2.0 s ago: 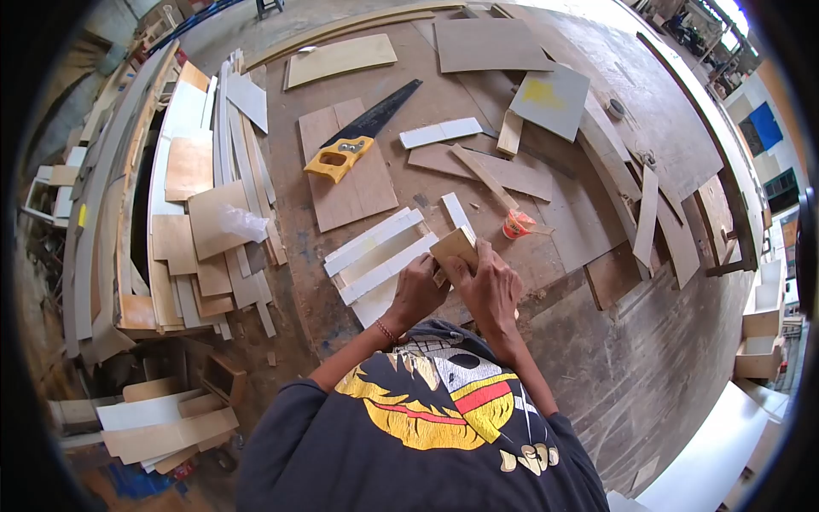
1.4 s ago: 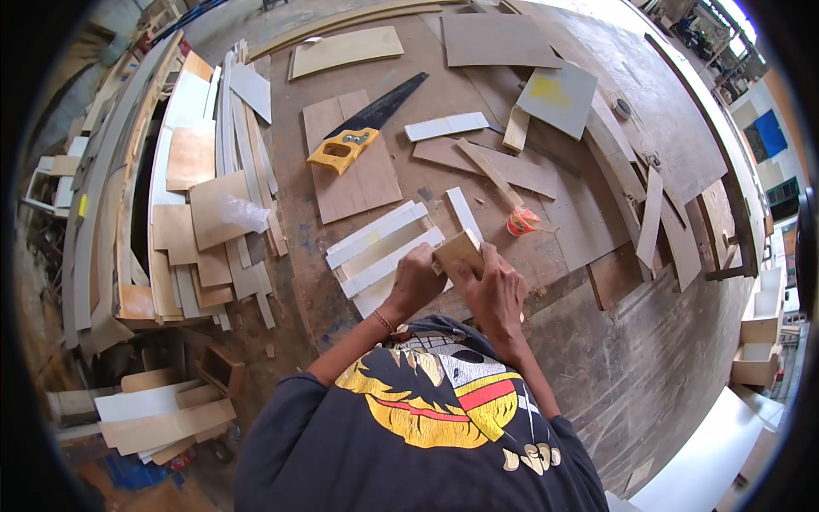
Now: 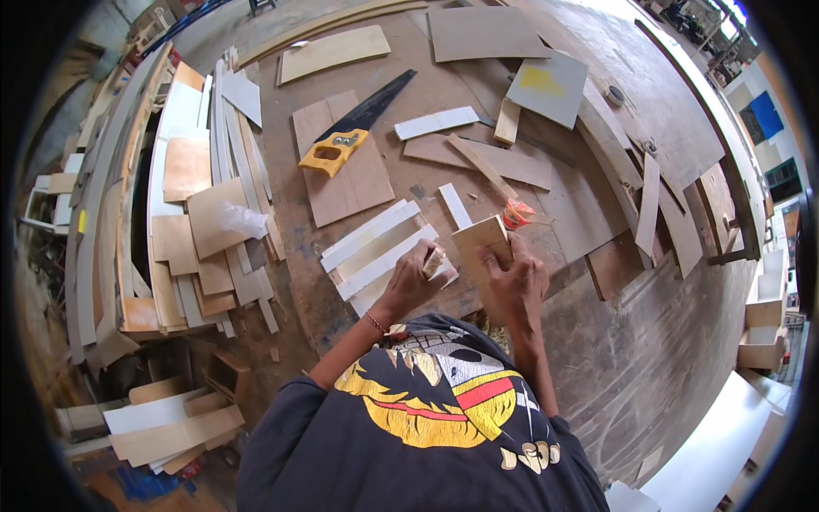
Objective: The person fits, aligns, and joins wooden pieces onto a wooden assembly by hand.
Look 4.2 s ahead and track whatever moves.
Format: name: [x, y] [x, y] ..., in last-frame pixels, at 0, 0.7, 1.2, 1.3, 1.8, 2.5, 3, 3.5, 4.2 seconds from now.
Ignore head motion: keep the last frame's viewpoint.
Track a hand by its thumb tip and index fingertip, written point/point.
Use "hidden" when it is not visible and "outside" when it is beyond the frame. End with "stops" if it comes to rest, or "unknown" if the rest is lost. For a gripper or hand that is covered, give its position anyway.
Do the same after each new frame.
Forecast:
flat wooden sanding block: [485, 253] [493, 231] [489, 241] [491, 242] [470, 239] [474, 243] [472, 242] stops
small white-faced plywood piece: [434, 262] [457, 265] [441, 270] [440, 272] [436, 285] [436, 289] [436, 287] [433, 285] [433, 281]
left hand: [449, 273]/[436, 257] [475, 260]/[474, 245] [457, 272]/[455, 254] [454, 266]/[448, 246] [450, 261]/[448, 253] [454, 256]/[456, 261] [453, 253]/[455, 262] [448, 252]/[453, 256] [448, 246]/[454, 250]
right hand: [486, 249]/[502, 239] [491, 236]/[513, 222] [489, 246]/[506, 228] [490, 247]/[508, 222] [465, 266]/[463, 250] [465, 270]/[468, 259] [463, 271]/[470, 262] [458, 268]/[471, 260] [459, 266]/[465, 252]

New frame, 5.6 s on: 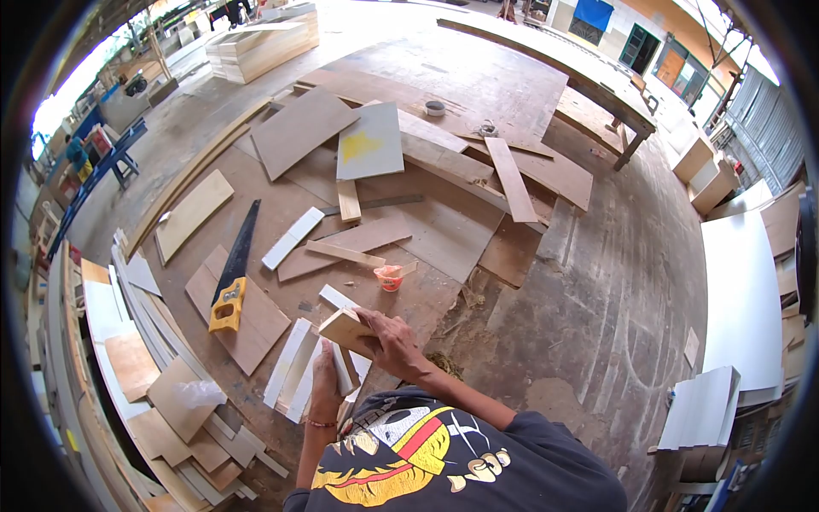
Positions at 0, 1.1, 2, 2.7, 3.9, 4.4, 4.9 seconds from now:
small white-faced plywood piece: [344, 369] [340, 358] [327, 352] [327, 353] [323, 352] [331, 351] [323, 349]
left hand: [322, 339]/[344, 346] [340, 353]/[332, 348] [334, 351]/[324, 348] [332, 350]/[325, 348] [325, 352]/[318, 347] [339, 352]/[328, 347] [327, 348]/[317, 346]

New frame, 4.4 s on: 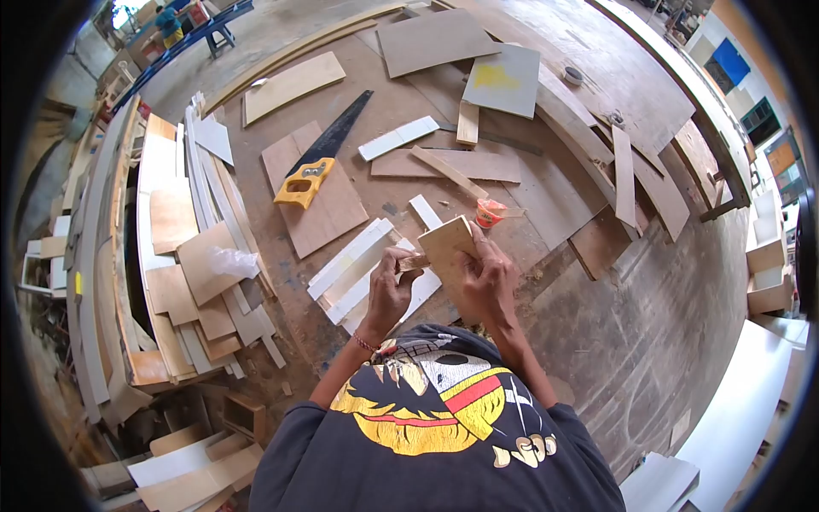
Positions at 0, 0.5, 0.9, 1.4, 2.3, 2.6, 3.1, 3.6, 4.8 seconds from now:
flat wooden sanding block: [452, 256] [448, 265] [450, 257] [447, 253] [452, 256] [447, 255] [460, 248] [473, 242] [454, 251]
small white-faced plywood piece: [413, 264] [404, 259] [410, 266] [417, 279] [420, 283] [420, 284] [424, 283] [437, 266] [418, 261]
left hand: [420, 268]/[412, 258] [408, 259]/[399, 253] [414, 260]/[404, 256] [410, 254]/[412, 253] [417, 250]/[426, 252] [418, 250]/[427, 254] [422, 257]/[427, 258] [441, 251]/[444, 252] [423, 254]/[415, 246]
right hand: [465, 255]/[474, 221] [460, 268]/[468, 234] [461, 257]/[471, 224] [456, 262]/[474, 227] [459, 264]/[476, 229] [454, 264]/[471, 229] [467, 257]/[485, 224] [481, 247]/[501, 216] [465, 253]/[477, 219]

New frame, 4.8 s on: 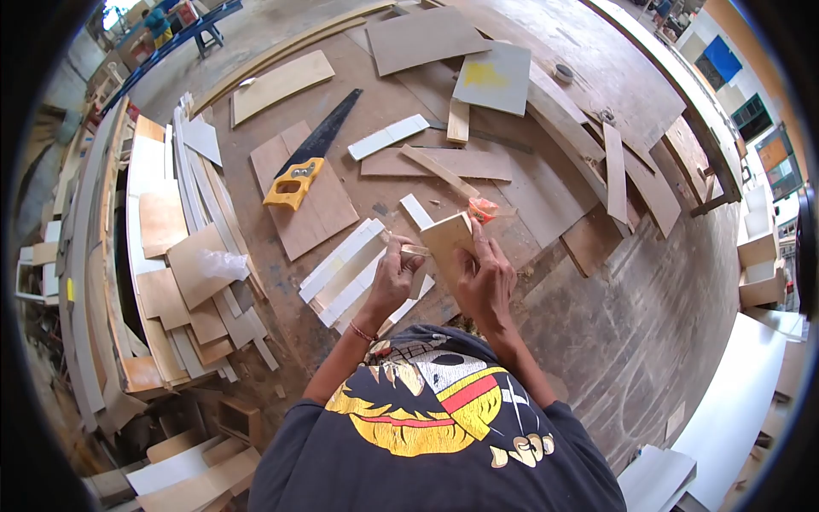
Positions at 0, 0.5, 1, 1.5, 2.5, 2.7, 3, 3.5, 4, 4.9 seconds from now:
flat wooden sanding block: [452, 252] [451, 267] [441, 264] [443, 262] [430, 269] [436, 253] [433, 255] [434, 252] [465, 243] [428, 270]
left hand: [419, 255]/[411, 247] [388, 234]/[402, 238] [397, 244]/[412, 235] [398, 246]/[416, 268] [403, 267]/[402, 250] [408, 273]/[404, 255] [409, 274]/[406, 258] [411, 278]/[408, 258] [426, 255]/[426, 250] [385, 236]/[410, 258]
right hand: [463, 254]/[475, 219] [460, 249]/[465, 228] [451, 242]/[445, 234] [461, 242]/[453, 238] [433, 271]/[443, 234] [437, 256]/[453, 222] [434, 261]/[447, 226] [436, 259]/[450, 225] [466, 233]/[480, 209] [433, 276]/[436, 240]

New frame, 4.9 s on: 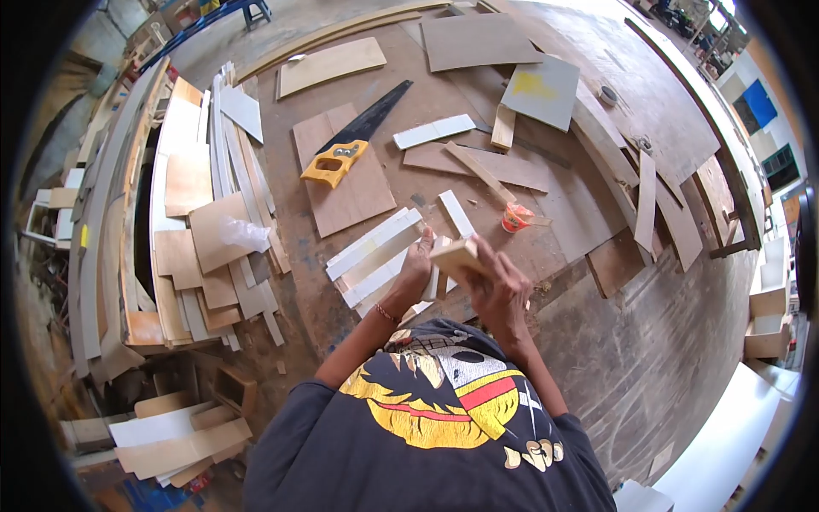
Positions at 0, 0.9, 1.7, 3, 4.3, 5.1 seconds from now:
flat wooden sanding block: [463, 265] [493, 237] stops
small white-faced plywood piece: [436, 262] [437, 259] [445, 274] [455, 288] [440, 289] [444, 279]
left hand: [426, 225]/[447, 251] [415, 228]/[435, 236] [375, 281]/[376, 282] [445, 295]/[449, 287] [362, 328]/[358, 329] [372, 328]/[372, 330]
right hand: [470, 270]/[480, 235] [471, 246]/[486, 221] [465, 284]/[450, 261] [468, 284]/[451, 252] [457, 287]/[447, 275] [462, 283]/[454, 257]

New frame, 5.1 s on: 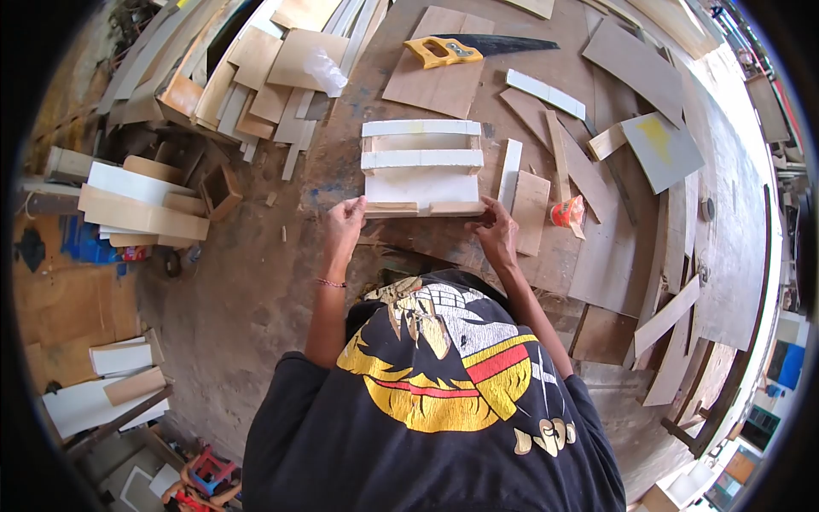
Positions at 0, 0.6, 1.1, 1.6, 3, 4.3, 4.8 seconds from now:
small white-faced plywood piece: [457, 209] [457, 208] [457, 208] [458, 208] [451, 108] [445, 119] [445, 121]
small plywood piece: [390, 209] [392, 209] [392, 209] [393, 208] [365, 116] [380, 117] [383, 118]
left hand: [362, 199]/[361, 203] [372, 210]/[369, 201] [372, 210]/[367, 203] [371, 209]/[368, 201] [345, 126]/[344, 117] [358, 117]/[360, 112] [362, 113]/[360, 115]
right hand: [469, 225]/[482, 198] [476, 218]/[479, 200] [479, 218]/[479, 202] [479, 217]/[479, 201] [469, 121]/[473, 106] [464, 118]/[463, 113] [464, 118]/[462, 114]

